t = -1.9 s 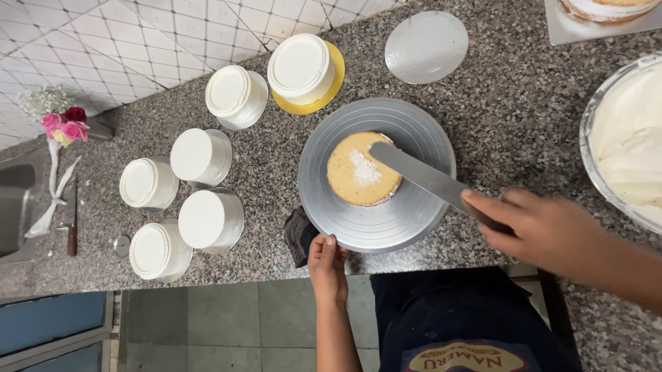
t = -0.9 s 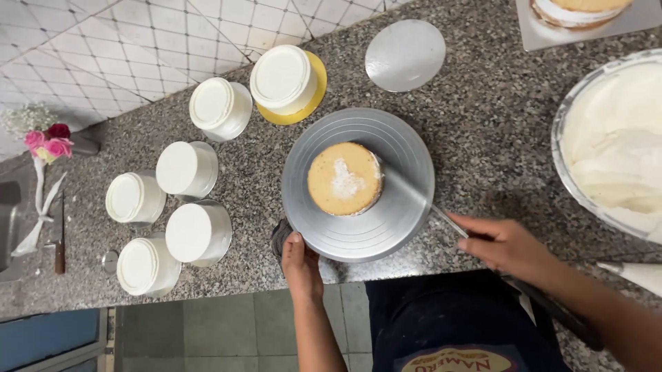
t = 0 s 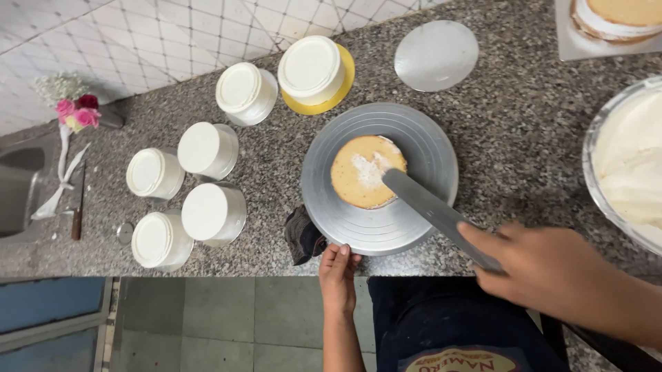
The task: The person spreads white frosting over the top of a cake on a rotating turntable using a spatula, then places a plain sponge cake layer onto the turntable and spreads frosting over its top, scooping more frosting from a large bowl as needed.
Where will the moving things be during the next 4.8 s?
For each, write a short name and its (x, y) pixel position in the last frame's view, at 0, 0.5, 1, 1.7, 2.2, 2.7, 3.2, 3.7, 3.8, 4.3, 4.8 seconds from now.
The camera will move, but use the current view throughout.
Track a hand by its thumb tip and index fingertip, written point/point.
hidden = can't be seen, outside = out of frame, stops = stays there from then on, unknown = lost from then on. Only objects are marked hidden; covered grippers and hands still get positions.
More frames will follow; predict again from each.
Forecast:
long metal spatula with black handle: (478, 248) (473, 276) (483, 255) (481, 255) (482, 256) (482, 257) (498, 295) (469, 273) stops
left hand: (343, 246)/(347, 244) (355, 251)/(361, 249) (377, 262)/(377, 258) (353, 252)/(353, 247) (383, 265)/(382, 250) (354, 246)/(355, 232) (343, 244)/(349, 245) stops
right hand: (486, 275)/(462, 223) (489, 313)/(465, 263) (478, 254)/(471, 233) (476, 256)/(468, 232) (476, 256)/(469, 235) (476, 260)/(469, 236) (488, 282)/(490, 302) (454, 247)/(441, 260) (454, 248)/(442, 262) (454, 247)/(439, 260) (454, 245)/(440, 257)

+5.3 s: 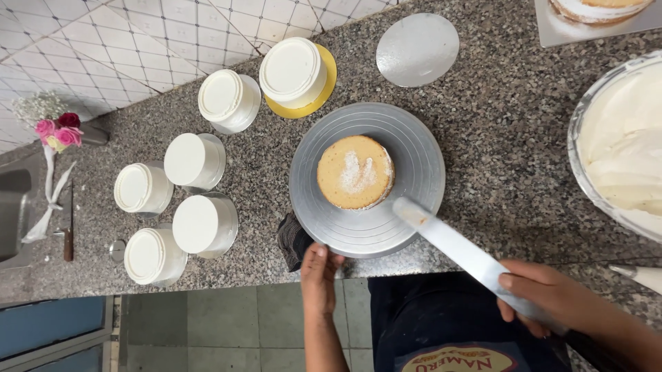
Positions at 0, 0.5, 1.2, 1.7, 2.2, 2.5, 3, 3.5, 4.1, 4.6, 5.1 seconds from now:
long metal spatula with black handle: (507, 289) (470, 246) (471, 252) (480, 261) (471, 277) (464, 274) (464, 273) (499, 270) (471, 256) stops
left hand: (320, 248)/(327, 243) (372, 269)/(375, 268) (348, 255)/(341, 242) (322, 250)/(329, 242) (332, 251)/(337, 248) (332, 250)/(337, 248) (333, 250)/(338, 249) (311, 242)/(317, 235) (341, 256)/(344, 246) (376, 270)/(376, 258) (348, 254)/(348, 242)
right hand: (496, 277)/(491, 284) (464, 253)/(457, 230) (464, 263)/(457, 231) (476, 273)/(469, 247) (447, 252)/(442, 263) (446, 250)/(437, 262) (447, 249)/(433, 257) (500, 272)/(483, 268) (467, 265)/(459, 236) stops

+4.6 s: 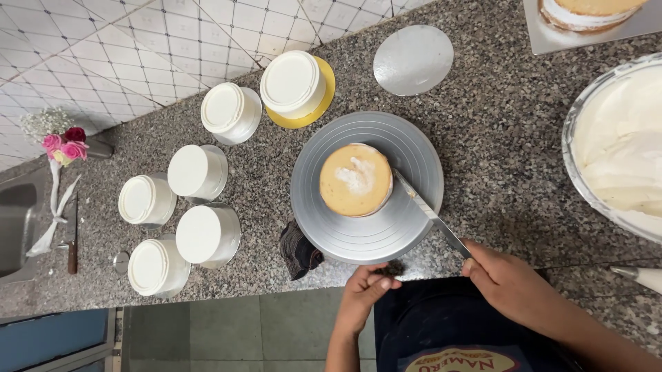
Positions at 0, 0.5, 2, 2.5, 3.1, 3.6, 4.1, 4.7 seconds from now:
long metal spatula with black handle: (470, 257) (471, 258) (475, 284) (466, 277) (466, 277) (510, 289) (467, 247) (467, 253)
left hand: (377, 272)/(376, 260) (348, 256)/(348, 245) (346, 259)/(349, 260) (344, 259)/(348, 259) (347, 260)/(351, 260) (334, 260)/(340, 254) (379, 276)/(382, 269) (325, 255)/(329, 247)
right hand: (467, 266)/(457, 238) (467, 265)/(459, 239) (470, 278)/(468, 286) (448, 255)/(440, 266) (449, 255)/(442, 267) (510, 286)/(502, 286) (462, 254)/(451, 236) (462, 263)/(454, 236)

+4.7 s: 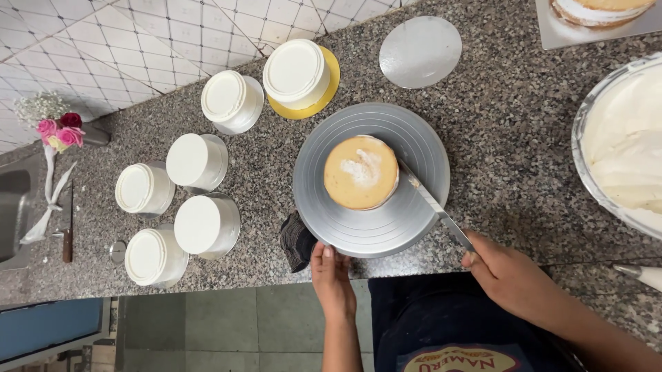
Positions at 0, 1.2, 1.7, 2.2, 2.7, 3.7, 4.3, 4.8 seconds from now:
long metal spatula with black handle: (472, 248) (499, 215) (346, 173) (320, 197) (323, 194) (346, 185) (435, 160) (429, 199)
small round layered sponge cake: (361, 173) (369, 169) (347, 164) (357, 170) (354, 173) (351, 172) (355, 174) (357, 175)
left hand: (327, 248)/(331, 239) (353, 254)/(356, 242) (399, 247)/(408, 234) (348, 253)/(347, 239) (314, 248)/(313, 231) (304, 241)/(309, 226) (334, 244)/(337, 239) (340, 246)/(340, 238)
right hand: (467, 258)/(459, 231) (511, 245)/(503, 240) (374, 206)/(362, 193) (354, 216)/(339, 208) (356, 214)/(342, 206) (380, 218)/(373, 211) (472, 168)/(417, 162) (449, 234)/(406, 206)

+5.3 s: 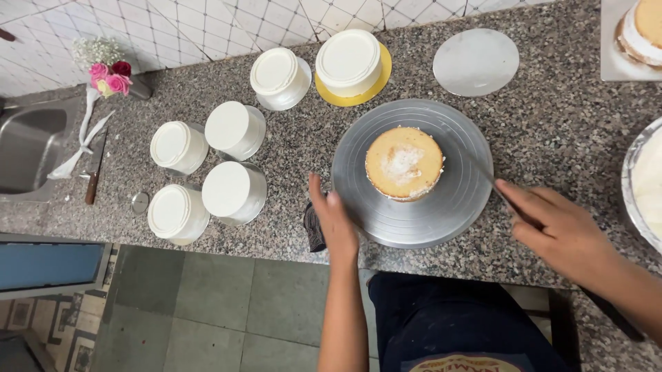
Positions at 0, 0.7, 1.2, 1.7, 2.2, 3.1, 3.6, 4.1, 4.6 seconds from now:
long metal spatula with black handle: (522, 212) (547, 238) (498, 238) (451, 271) (482, 192) (483, 203) (479, 243) (463, 253) (466, 253)
small round layered sponge cake: (404, 163) (411, 166) (401, 164) (401, 164) (401, 164) (392, 158) (394, 156) (400, 153) (403, 153)
left hand: (333, 194)/(312, 176) (383, 143)/(356, 126) (312, 196)/(371, 159) (300, 216)/(341, 152) (312, 183)/(298, 171) (336, 202)/(340, 199) (329, 193)/(336, 193) (347, 207)/(349, 200) (382, 249)/(388, 240)
right hand: (510, 228)/(495, 183) (531, 248)/(532, 210) (502, 240)/(489, 206) (451, 274)/(437, 243) (476, 217)/(460, 187) (469, 214)/(470, 190) (478, 252)/(478, 228) (462, 262)/(466, 235) (466, 264)/(469, 234)

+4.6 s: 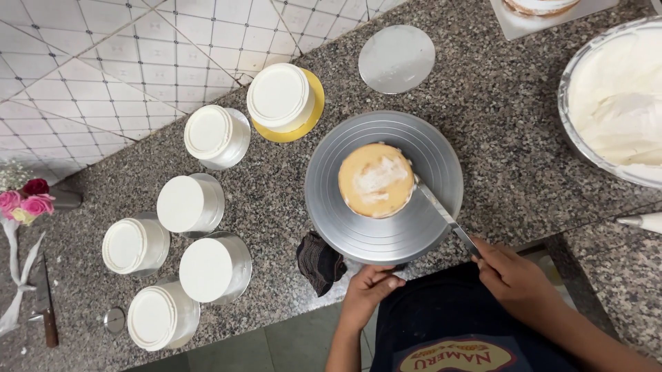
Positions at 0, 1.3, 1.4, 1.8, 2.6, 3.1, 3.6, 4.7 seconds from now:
long metal spatula with black handle: (478, 255) (502, 197) (488, 185) (356, 207) (365, 208) (380, 206) (419, 183) (456, 212)
small round layered sponge cake: (376, 180) (375, 184) (377, 179) (372, 180) (366, 188) (367, 186) (369, 191) (372, 187)
left hand: (394, 281)/(395, 268) (361, 259)/(368, 244) (381, 259)/(390, 255) (395, 263)/(405, 252) (326, 250)/(325, 238) (381, 267)/(378, 243) (326, 235)/(334, 234) (340, 261)/(318, 244)
right hand: (483, 266)/(472, 234) (521, 225)/(495, 193) (516, 211)/(478, 184) (383, 239)/(373, 226) (391, 235)/(379, 224) (400, 236)/(394, 225) (431, 208)/(426, 207) (473, 235)/(434, 207)

